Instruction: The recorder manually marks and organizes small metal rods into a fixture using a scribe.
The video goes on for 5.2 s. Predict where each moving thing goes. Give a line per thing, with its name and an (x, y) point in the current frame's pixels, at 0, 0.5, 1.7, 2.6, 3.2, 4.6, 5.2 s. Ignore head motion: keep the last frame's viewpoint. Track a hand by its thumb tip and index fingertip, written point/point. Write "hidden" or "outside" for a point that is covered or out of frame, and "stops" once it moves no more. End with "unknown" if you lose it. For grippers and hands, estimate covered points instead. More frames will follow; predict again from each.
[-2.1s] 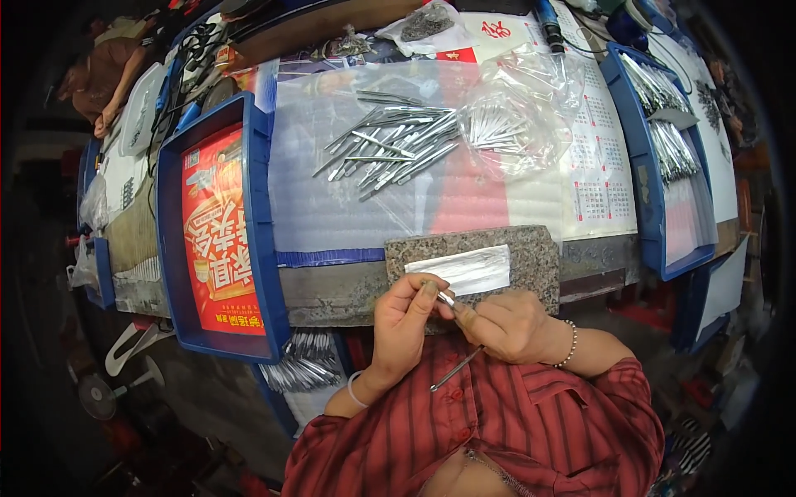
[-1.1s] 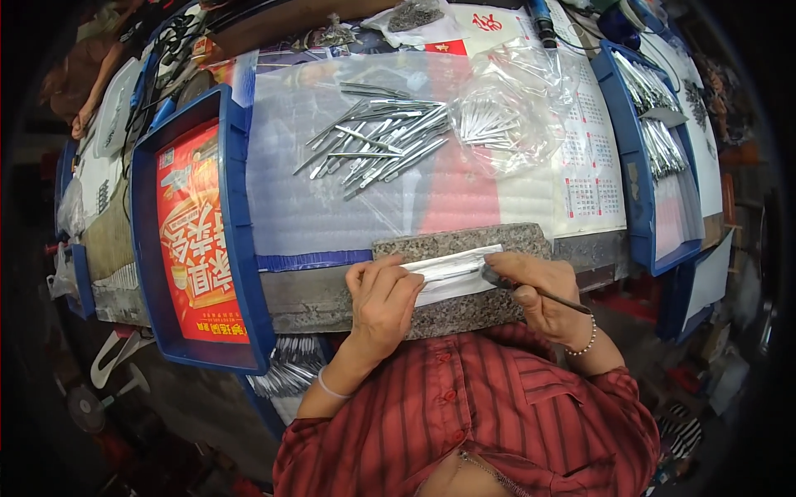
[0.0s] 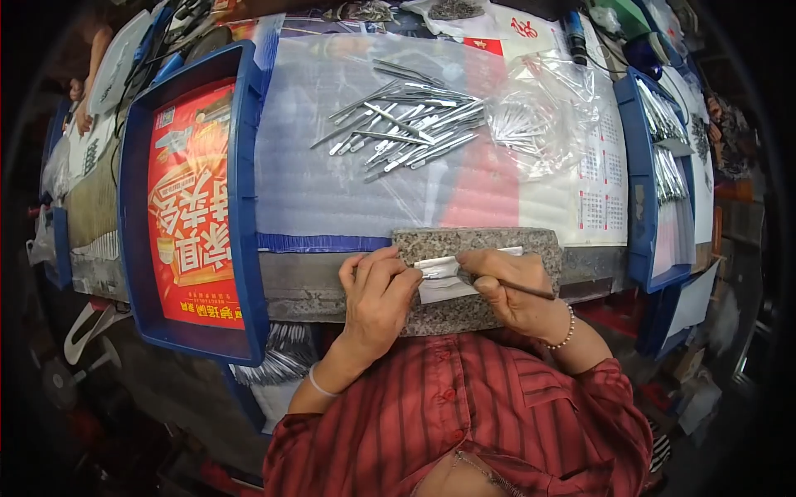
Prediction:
dark metal scribe tool with thick head: (504, 283) (509, 282) (529, 283) (507, 266) (496, 291) (493, 288) (487, 250)
left hand: (413, 284)/(417, 273) (413, 284)/(416, 273) (409, 280)/(412, 272) (280, 388)/(279, 388) outside (385, 157)/(389, 150) (430, 252)/(439, 234)
right hand: (468, 288)/(471, 273) (467, 282)/(460, 267) (510, 271)/(500, 266) (481, 283)/(466, 293) (470, 314)/(460, 317) (484, 305)/(483, 298) (468, 279)/(455, 268)

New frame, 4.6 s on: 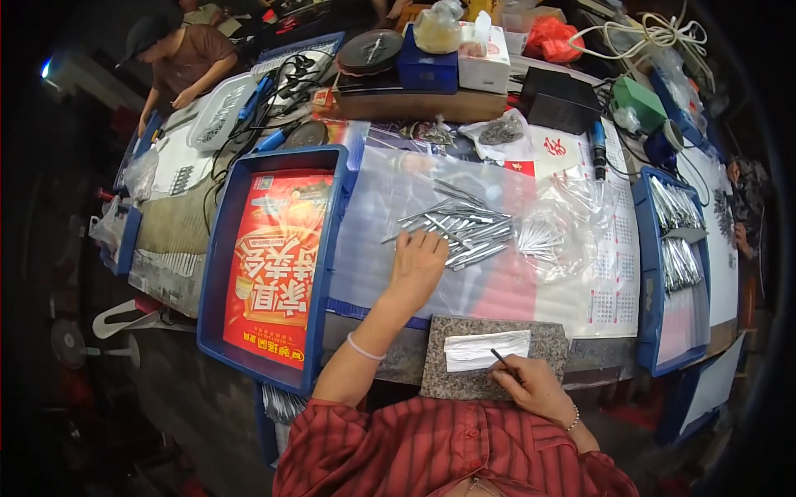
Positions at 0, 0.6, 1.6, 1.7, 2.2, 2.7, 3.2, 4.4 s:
dark metal scribe tool with thick head: (506, 365) (502, 333) (548, 246) (539, 239) (535, 222) (546, 328) (525, 374) (512, 411)
slim silver metal rod: hidden (461, 315) (476, 366) (478, 368) (462, 372) (493, 366) (486, 365) (484, 379)
left hand: (438, 257)/(442, 251) (459, 328)/(468, 317) (464, 362)/(469, 349) (464, 363)/(468, 350) (447, 356)/(451, 351) (464, 333)/(474, 328) (458, 337)/(471, 332) (471, 380)/(474, 370)
right hand: (497, 378)/(498, 373) (485, 353)/(477, 345) (541, 265)/(542, 260) (538, 261)/(539, 256) (540, 245)/(544, 237) (508, 351)/(510, 345) (504, 371)/(500, 355) (506, 391)/(499, 381)

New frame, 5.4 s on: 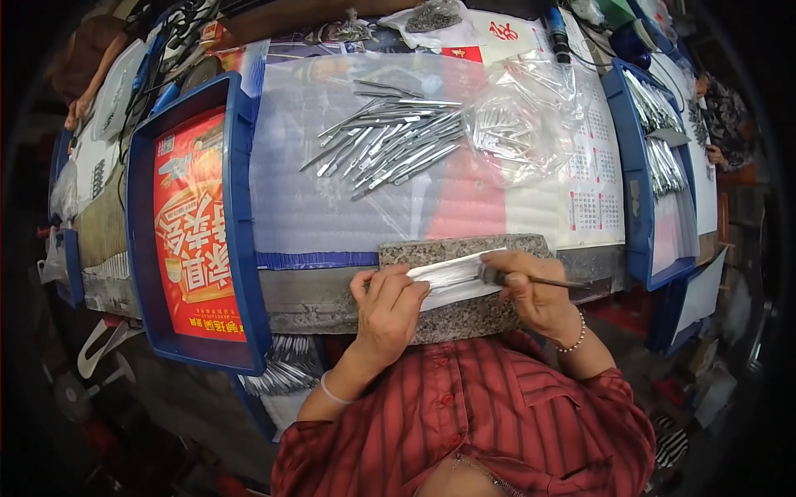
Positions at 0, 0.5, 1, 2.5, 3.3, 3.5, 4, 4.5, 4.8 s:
dark metal scribe tool with thick head: (529, 278) (484, 298) (457, 299) (549, 275) (494, 278) (486, 283) (452, 306) (389, 344) (383, 340)
slim silver metal rod: (450, 281) (430, 286) (413, 289) (439, 279) (417, 323) (414, 326) (399, 340) (368, 373) hidden
left hand: (420, 294)/(424, 286) (410, 299)/(413, 288) (398, 297)/(401, 285) (395, 292)/(396, 287) (381, 340)/(380, 333) (377, 343)/(381, 331) (379, 352)/(379, 345) (356, 383)/(357, 377) (277, 391)/(279, 388)
right hand: (500, 277)/(491, 267) (448, 298)/(450, 288) (419, 305)/(424, 288) (534, 261)/(509, 260) (454, 310)/(447, 302) (446, 315)/(440, 307) (424, 333)/(416, 328) (382, 362)/(375, 352) (371, 362)/(367, 349)

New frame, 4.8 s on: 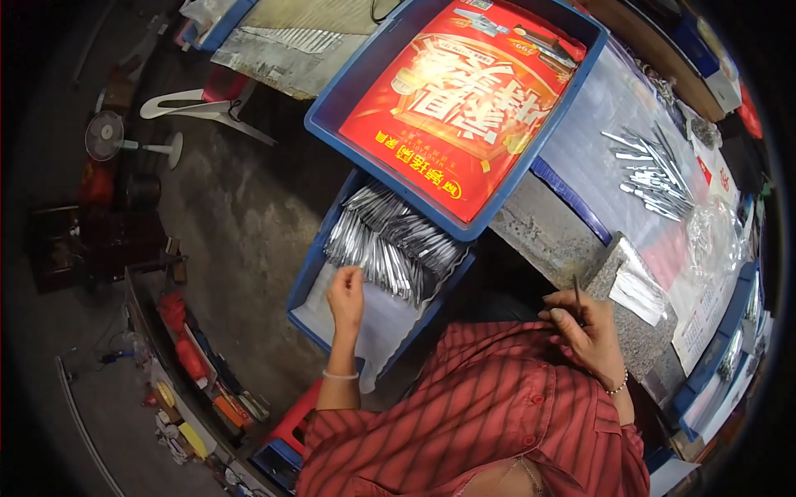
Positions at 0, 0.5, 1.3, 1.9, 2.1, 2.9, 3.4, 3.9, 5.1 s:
dark metal scribe tool with thick head: (578, 302) (565, 303) (649, 325) (669, 291) (676, 309) (687, 220) (707, 245) (667, 304) (638, 343)
slim silver metal rod: hidden hidden hidden (640, 289) (660, 293) (624, 298) (629, 294) (649, 297) (645, 292)
left hand: (360, 273)/(362, 272) (408, 279)/(408, 278) (587, 141)/(585, 133) (629, 290)/(631, 281) (637, 295)/(641, 279) (627, 278)/(627, 279) (633, 274)/(635, 274) (652, 277)/(654, 276) (647, 273)/(648, 279)
right hand: (554, 312)/(551, 300) (554, 323)/(551, 311) (635, 332)/(627, 331) (651, 298)/(644, 285) (658, 309)/(653, 298) (686, 246)/(686, 241) (694, 261)/(695, 257) (653, 312)/(658, 297) (634, 329)/(649, 308)

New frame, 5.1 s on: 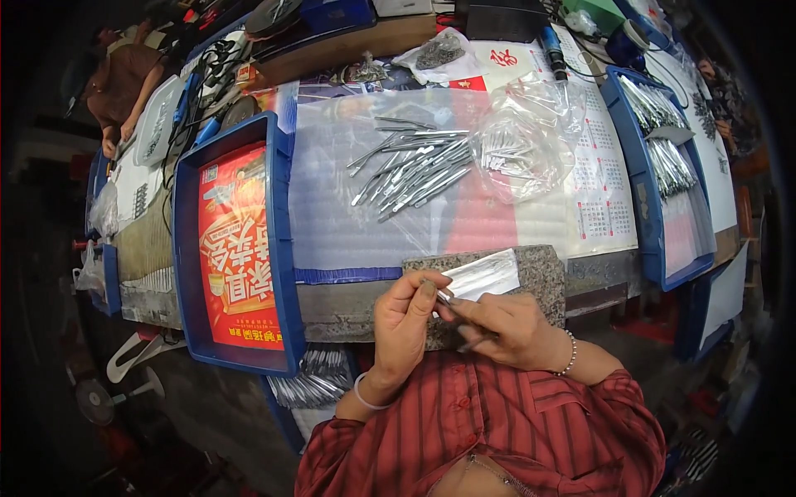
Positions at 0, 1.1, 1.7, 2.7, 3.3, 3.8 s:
dark metal scribe tool with thick head: (479, 339) (547, 297) (479, 303) (483, 294) (474, 296) (503, 335)
slim silver metal rod: (445, 297) (465, 282) (446, 284) (440, 293) (441, 286) (453, 280)
left hand: (426, 287)/(444, 280) (438, 295)/(438, 288) (434, 297)/(437, 285) (422, 300)/(421, 290) stops
right hand: (471, 327)/(458, 308) (528, 294)/(514, 277) (460, 315)/(466, 294) (456, 293)/(458, 287) (456, 296)/(450, 281) (441, 320)/(440, 298)

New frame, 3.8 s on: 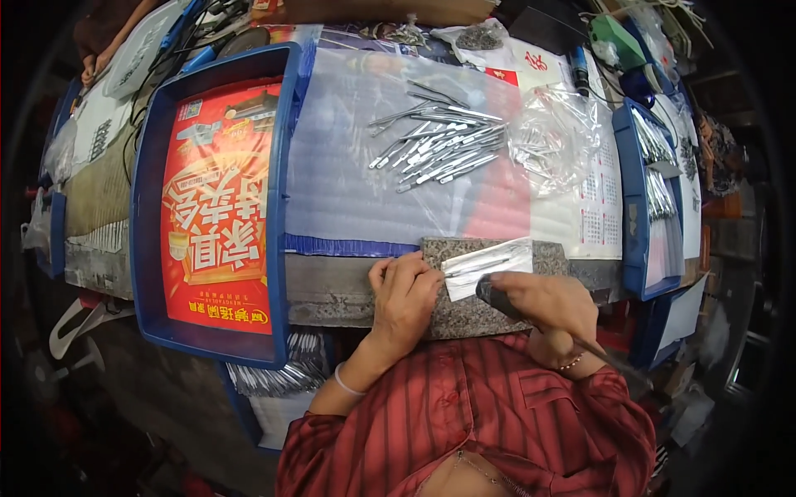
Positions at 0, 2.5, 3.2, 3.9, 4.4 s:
dark metal scribe tool with thick head: (553, 326) hidden outside outside outside
left hand: (435, 284)/(440, 272) (278, 383)/(265, 378) (331, 370)/(331, 362) outside outside
right hand: (490, 308)/(485, 284) outside outside outside outside

